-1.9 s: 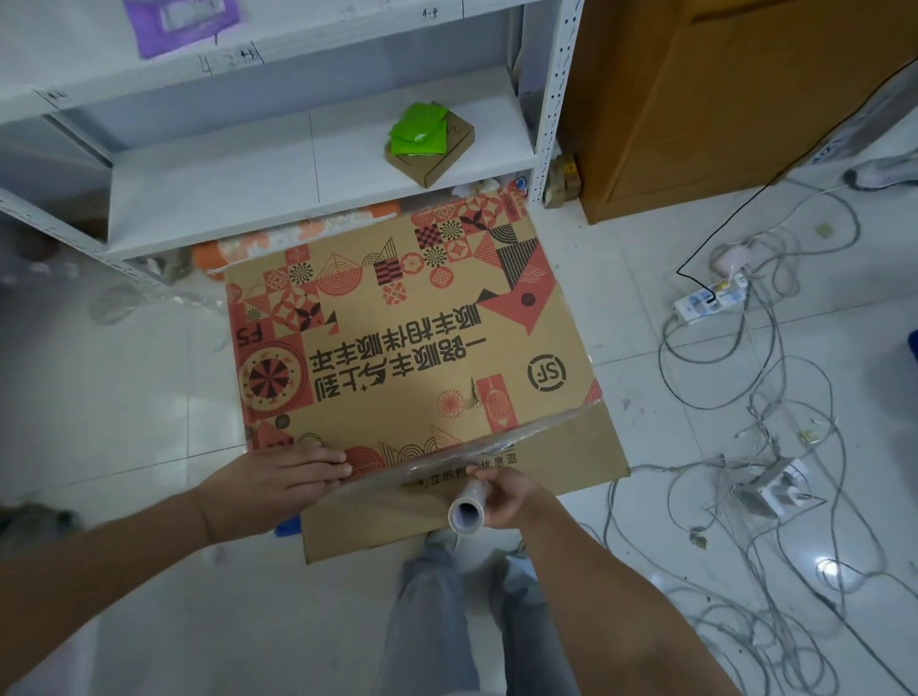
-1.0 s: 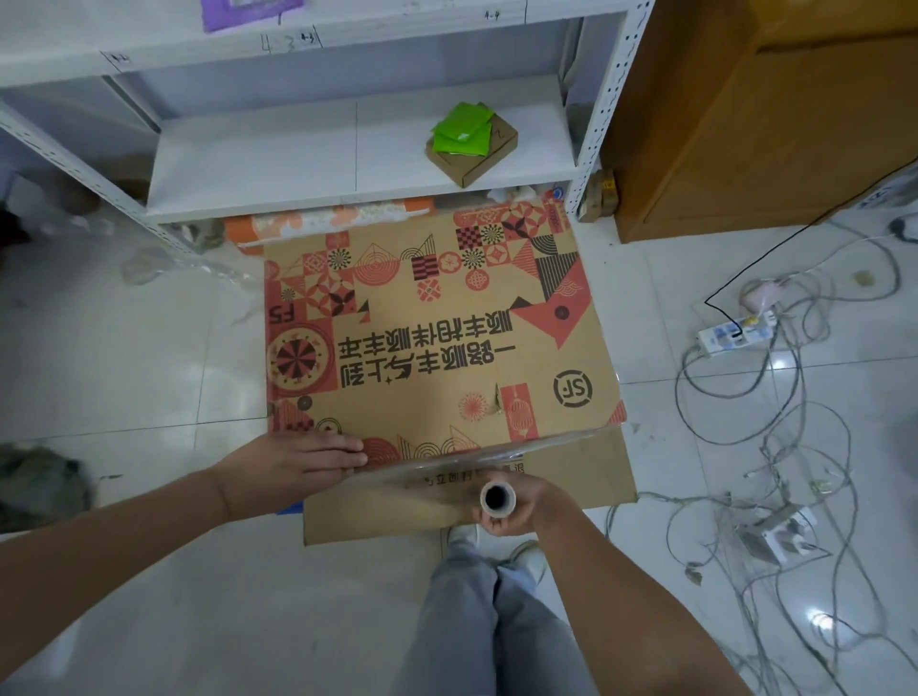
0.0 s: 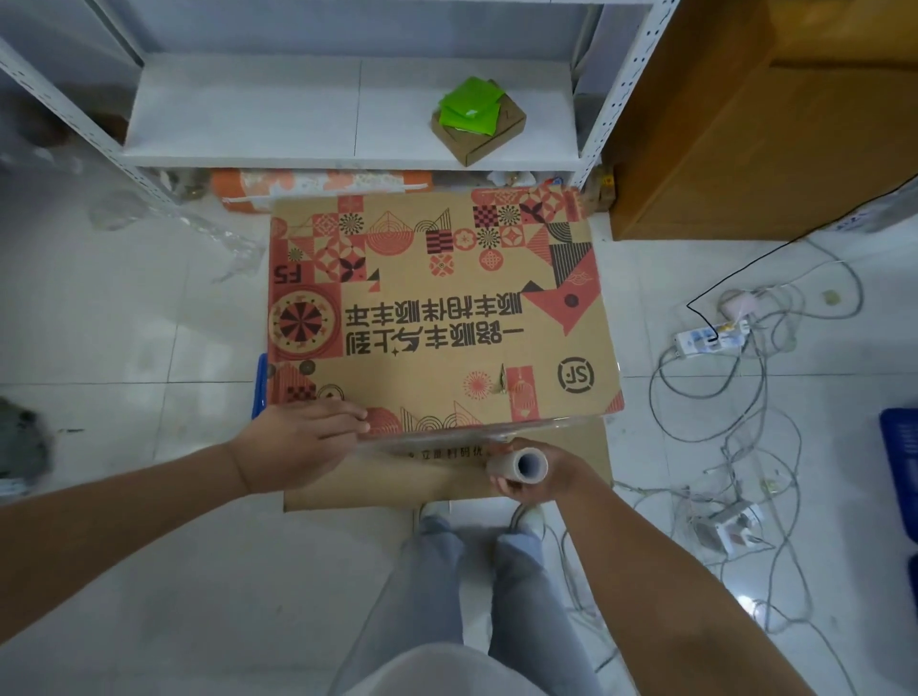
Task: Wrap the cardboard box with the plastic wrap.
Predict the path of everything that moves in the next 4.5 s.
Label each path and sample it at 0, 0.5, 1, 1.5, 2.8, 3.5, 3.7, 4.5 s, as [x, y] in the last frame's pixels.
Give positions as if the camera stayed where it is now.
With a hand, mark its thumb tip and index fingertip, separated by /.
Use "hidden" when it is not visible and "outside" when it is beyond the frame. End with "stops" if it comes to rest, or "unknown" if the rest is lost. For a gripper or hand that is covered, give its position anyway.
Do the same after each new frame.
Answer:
roll of clear plastic wrap: [517, 471] [530, 451] [537, 448] [551, 452] [567, 437] [581, 453] [579, 445] [601, 434]
left hand: [348, 445]/[346, 448] [381, 461]/[384, 406] [369, 449]/[382, 409] [377, 432]/[371, 418] [428, 446]/[395, 389] [435, 442]/[420, 372] [455, 423]/[419, 372] [432, 436]/[413, 373]

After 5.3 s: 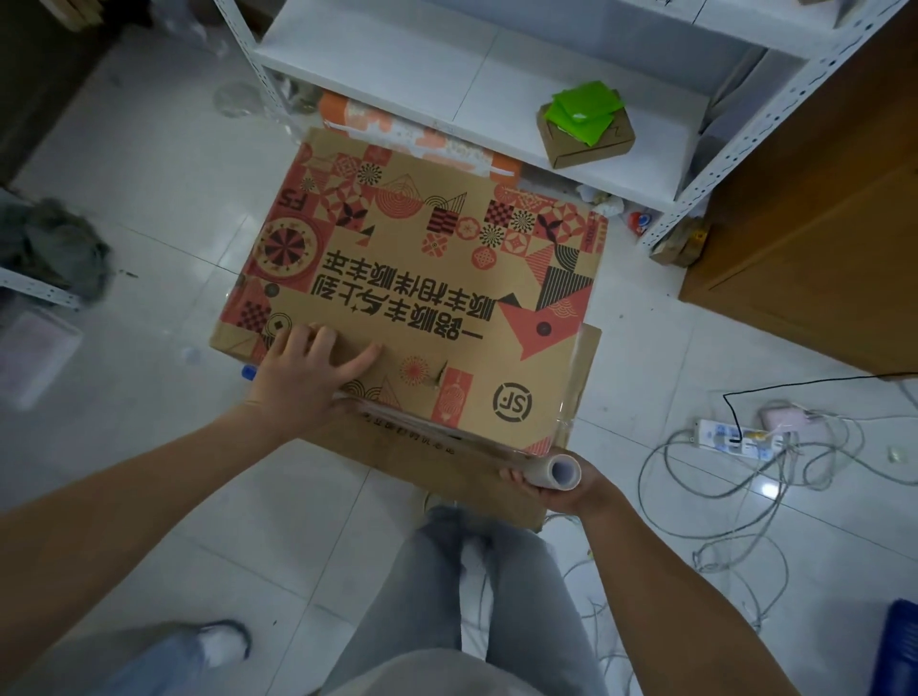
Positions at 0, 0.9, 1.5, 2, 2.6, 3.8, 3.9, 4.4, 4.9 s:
roll of clear plastic wrap: [554, 472] [573, 447] hidden hidden [572, 436] [568, 442] [566, 440] [571, 429] [587, 426]
left hand: [353, 414]/[364, 338] [352, 405]/[363, 336] [361, 355]/[356, 338] [293, 307]/[294, 339] [322, 318]/[335, 360] [433, 381]/[426, 397] stops
right hand: [515, 461]/[508, 460] [561, 448]/[524, 443] unknown

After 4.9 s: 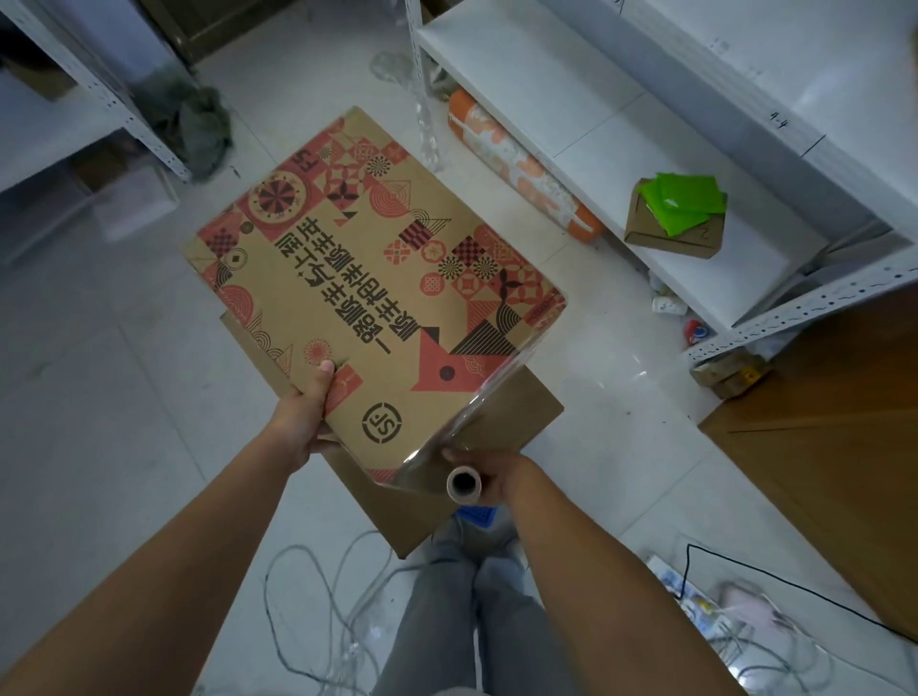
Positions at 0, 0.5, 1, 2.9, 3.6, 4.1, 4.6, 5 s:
roll of clear plastic wrap: [463, 484] [491, 469] [504, 467] [554, 409] [544, 381] [541, 374] [533, 416] [539, 427]
left hand: [331, 361]/[339, 378] [331, 362]/[340, 375] [330, 360]/[340, 376] [334, 353]/[343, 373] [333, 358]/[342, 379] [334, 356]/[341, 376] [322, 363]/[319, 387] [386, 347]/[306, 362]
right hand: [436, 456]/[443, 469] [462, 451]/[467, 460] [486, 441]/[486, 444] [523, 393]/[517, 389] [521, 364]/[519, 384] [544, 313]/[521, 366] [519, 356]/[492, 397] [529, 357]/[505, 409]

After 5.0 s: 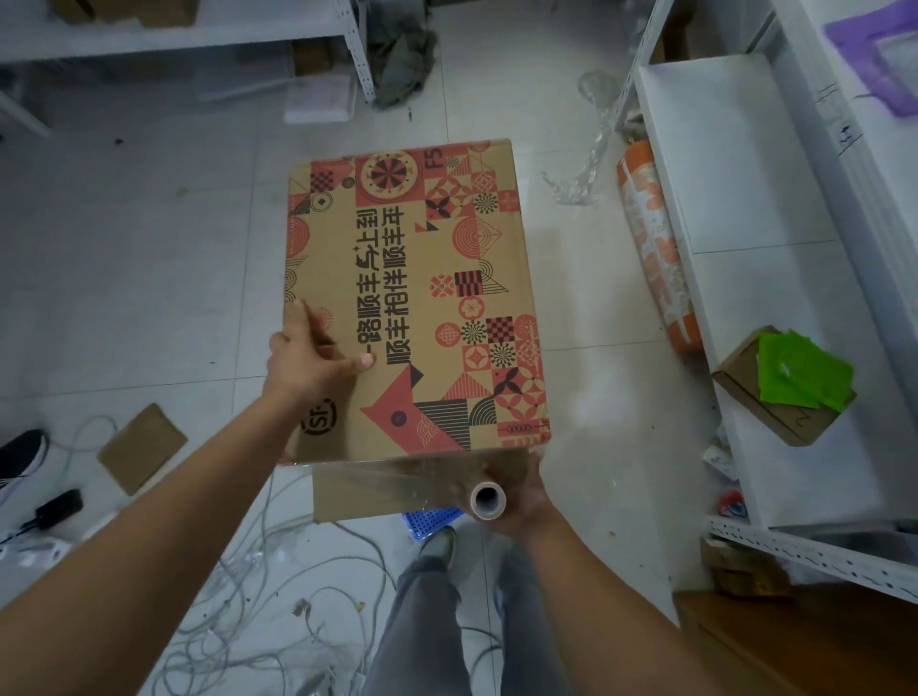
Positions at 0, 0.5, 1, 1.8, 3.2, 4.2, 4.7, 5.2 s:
roll of clear plastic wrap: [486, 499] [474, 522] [496, 502] [538, 493] [564, 463] [566, 423] stops
left hand: [376, 352]/[314, 321] [365, 361]/[303, 320] [364, 356]/[290, 301] [368, 356]/[292, 303] [362, 362]/[289, 303] [362, 360]/[289, 304] [357, 366]/[264, 348] [425, 387]/[457, 402]
right hand: [517, 433]/[471, 462] [466, 490]/[469, 502] [470, 487]/[477, 492] [504, 477]/[514, 477] [548, 454]/[534, 455] [544, 430]/[533, 444] [538, 423]/[530, 443] [538, 422]/[529, 439]

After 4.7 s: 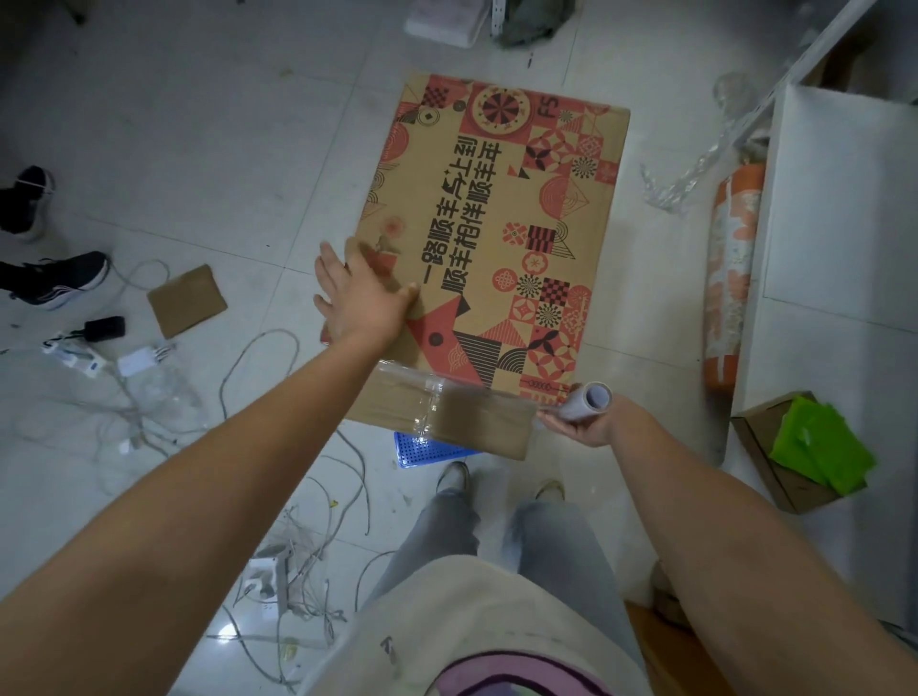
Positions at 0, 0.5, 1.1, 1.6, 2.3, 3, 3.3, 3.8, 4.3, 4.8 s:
printed SF cardboard box: [480, 232] [488, 237] [487, 243] [486, 244] [475, 250] stops
roll of clear plastic wrap: [585, 402] [580, 402] [575, 400] [577, 392] [611, 402] [611, 362] [618, 366] [626, 365] [623, 337] [635, 319]
left hand: [419, 281]/[344, 237] [474, 321]/[495, 346] [469, 341]/[472, 370] [462, 344]/[473, 354] [459, 344]/[453, 363] [462, 356]/[454, 364] [454, 358]/[441, 367] [453, 359]/[452, 359] [456, 356]/[434, 372] [461, 355]/[435, 369]
right hand: [558, 394]/[544, 408] [558, 392]/[543, 406] [565, 390]/[563, 397] [564, 390]/[559, 400] [583, 396]/[589, 405] [588, 368]/[600, 366] [602, 359]/[605, 353] [606, 352]/[597, 348] [602, 333]/[605, 334] [608, 328]/[617, 327]

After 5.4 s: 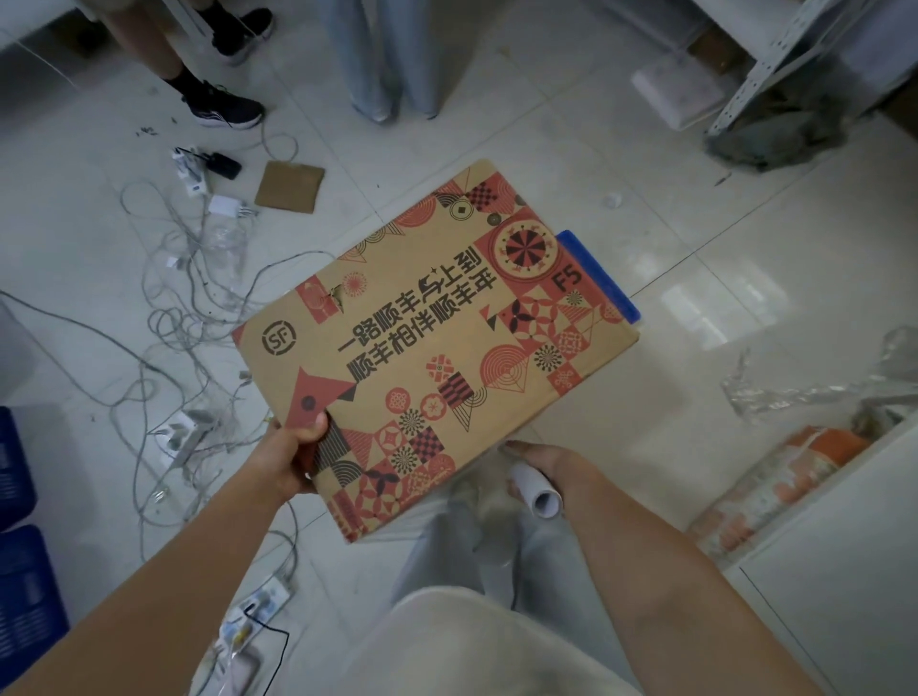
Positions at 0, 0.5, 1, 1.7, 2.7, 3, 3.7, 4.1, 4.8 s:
roll of clear plastic wrap: [536, 491] [551, 473] [558, 469] [570, 454] [563, 416] [578, 428] [580, 412] stops
left hand: [330, 420]/[320, 409] [326, 422]/[325, 411] [323, 423]/[325, 412] [326, 422]/[318, 413] [322, 412]/[290, 412] [321, 415]/[294, 412] [323, 415]/[291, 408] stops
right hand: [497, 449]/[504, 467] [547, 462]/[547, 458] [532, 435]/[539, 455] [540, 434]/[547, 445] [556, 415]/[549, 436] [551, 419]/[551, 434] [558, 408]/[547, 421] [557, 399]/[542, 408] [562, 402]/[560, 415]

